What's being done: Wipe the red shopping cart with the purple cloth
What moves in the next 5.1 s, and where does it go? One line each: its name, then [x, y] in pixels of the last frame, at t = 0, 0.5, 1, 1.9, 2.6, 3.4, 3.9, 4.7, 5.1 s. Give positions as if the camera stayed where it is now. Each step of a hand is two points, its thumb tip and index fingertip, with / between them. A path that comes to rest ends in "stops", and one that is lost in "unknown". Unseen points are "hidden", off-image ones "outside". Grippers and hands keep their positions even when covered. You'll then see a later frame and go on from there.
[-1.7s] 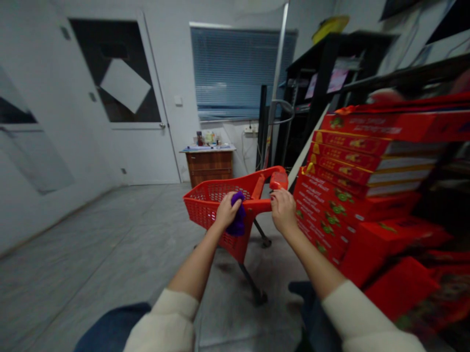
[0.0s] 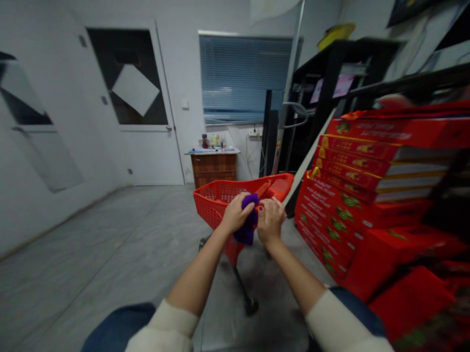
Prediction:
red shopping cart: [239, 210] [239, 208] [241, 209] [245, 210] stops
purple cloth: [249, 218] [241, 219] [240, 219] [231, 218] [236, 214] [223, 211] [221, 211] [236, 212] [230, 211]
left hand: [250, 203]/[250, 197] [243, 202]/[243, 197] [243, 203]/[243, 198] [236, 203]/[235, 198] [244, 207]/[242, 198] [231, 201]/[228, 194] [229, 198]/[225, 191] [240, 197]/[237, 190] [236, 197]/[232, 190]
right hand: [264, 208]/[259, 204] [267, 201]/[262, 195] [264, 203]/[258, 196] [263, 202]/[260, 193] [262, 197]/[262, 190] [267, 196]/[262, 190] [262, 198]/[259, 191] [254, 199]/[254, 191] [252, 200]/[251, 192]

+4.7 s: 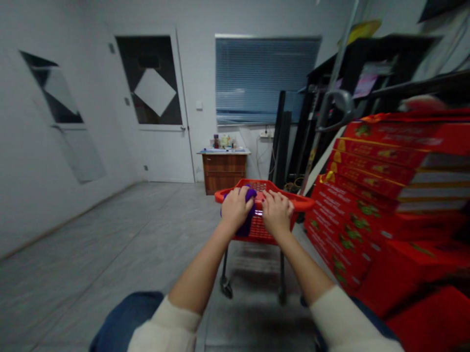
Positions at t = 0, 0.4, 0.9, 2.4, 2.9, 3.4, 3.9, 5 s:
red shopping cart: [260, 210] [257, 211] [256, 212] [256, 214] [251, 212] stops
right hand: [264, 200]/[264, 192] [261, 200]/[261, 192] [259, 201]/[261, 193] [272, 204]/[271, 203] [267, 208]/[264, 200] [262, 209]/[259, 199] [262, 210]/[259, 200] [268, 209]/[266, 200]

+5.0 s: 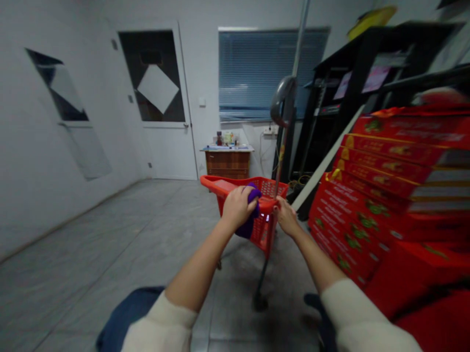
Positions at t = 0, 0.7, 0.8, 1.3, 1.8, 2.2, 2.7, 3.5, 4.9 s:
purple cloth: [250, 210] [224, 212] [224, 213] [214, 203] [223, 211] [229, 214] [236, 216] [219, 208] [214, 207]
left hand: [255, 199]/[254, 192] [231, 197]/[228, 192] [231, 200]/[228, 193] [220, 201]/[217, 192] [226, 217]/[230, 204] [239, 214]/[241, 205] [241, 215]/[241, 204] [229, 210]/[227, 198] [223, 207]/[222, 197]
right hand: [273, 208]/[271, 198] [246, 206]/[252, 201] [247, 207]/[249, 201] [234, 210]/[239, 203] [245, 216]/[245, 207] [250, 219]/[247, 211] [252, 215]/[250, 217] [261, 218]/[257, 215] [247, 228]/[245, 212]

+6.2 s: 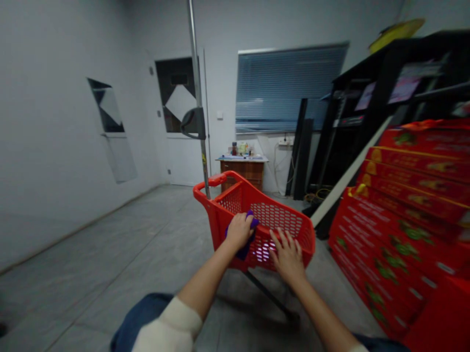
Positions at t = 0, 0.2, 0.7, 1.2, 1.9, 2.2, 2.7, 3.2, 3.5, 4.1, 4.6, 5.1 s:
purple cloth: [245, 235] [240, 228] [246, 231] [251, 234] [263, 244] [253, 237] [254, 237] [253, 236] [255, 238] [251, 240] [246, 243] [249, 243]
left hand: [251, 227]/[252, 218] [248, 226]/[248, 216] [254, 228]/[254, 219] [259, 233]/[259, 222] [267, 238]/[268, 228] [260, 233]/[261, 223] [260, 234]/[261, 224] [259, 232]/[259, 223] [261, 231]/[262, 223] [259, 231]/[259, 224] [255, 233]/[257, 226] [257, 235]/[259, 227]
right hand: [273, 247]/[271, 231] [276, 250]/[273, 232] [274, 249]/[272, 233] [282, 252]/[283, 235] [278, 252]/[279, 236] [276, 252]/[278, 235] [276, 252]/[278, 234] [275, 253]/[277, 235] [276, 253]/[277, 236] [277, 257]/[277, 245] [275, 253]/[271, 243] [277, 252]/[271, 244]

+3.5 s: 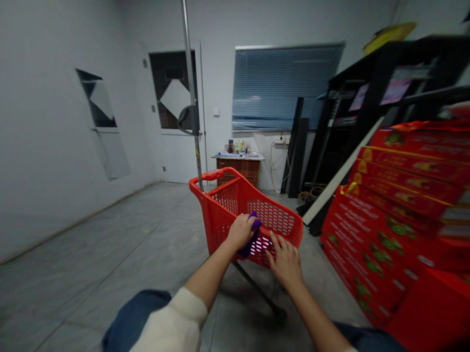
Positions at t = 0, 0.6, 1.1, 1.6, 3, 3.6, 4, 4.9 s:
purple cloth: [249, 235] [245, 236] [241, 239] [243, 240] [246, 240] [247, 242] [244, 251] [245, 252]
left hand: [255, 228]/[256, 220] [253, 228]/[253, 221] [249, 230]/[251, 223] [251, 232]/[253, 224] [254, 232]/[255, 225] [253, 232]/[255, 224] [252, 243]/[254, 235] [254, 245]/[256, 237]
right hand: [269, 249]/[270, 232] [270, 253]/[270, 242] [268, 249]/[265, 239] [270, 249]/[264, 241] [272, 248]/[268, 241] [270, 248]/[266, 244] [271, 242]/[267, 237] [269, 242]/[266, 239]

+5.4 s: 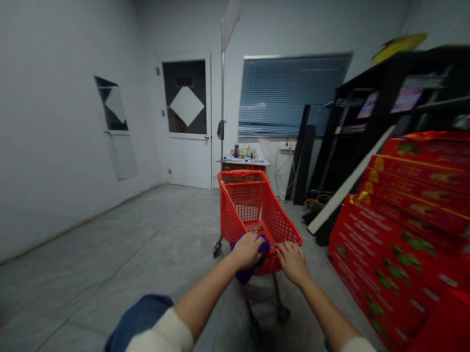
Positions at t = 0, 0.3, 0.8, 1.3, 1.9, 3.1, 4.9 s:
red shopping cart: [256, 222] [255, 222] [254, 222] [256, 220] [259, 220] [257, 221] [266, 221]
purple cloth: [252, 258] [247, 250] [239, 246] [241, 255] [236, 249] [250, 259] [242, 254]
left hand: [261, 249]/[262, 242] [257, 240]/[258, 234] [247, 234]/[249, 229] [250, 250]/[253, 240] [248, 245]/[250, 235] [257, 246]/[256, 238] [251, 241]/[250, 235]
right hand: [277, 250]/[274, 246] [278, 250]/[274, 247] [272, 253]/[270, 247] [272, 248]/[271, 247] [267, 247]/[267, 244] [267, 248]/[263, 244] [272, 246]/[268, 240]

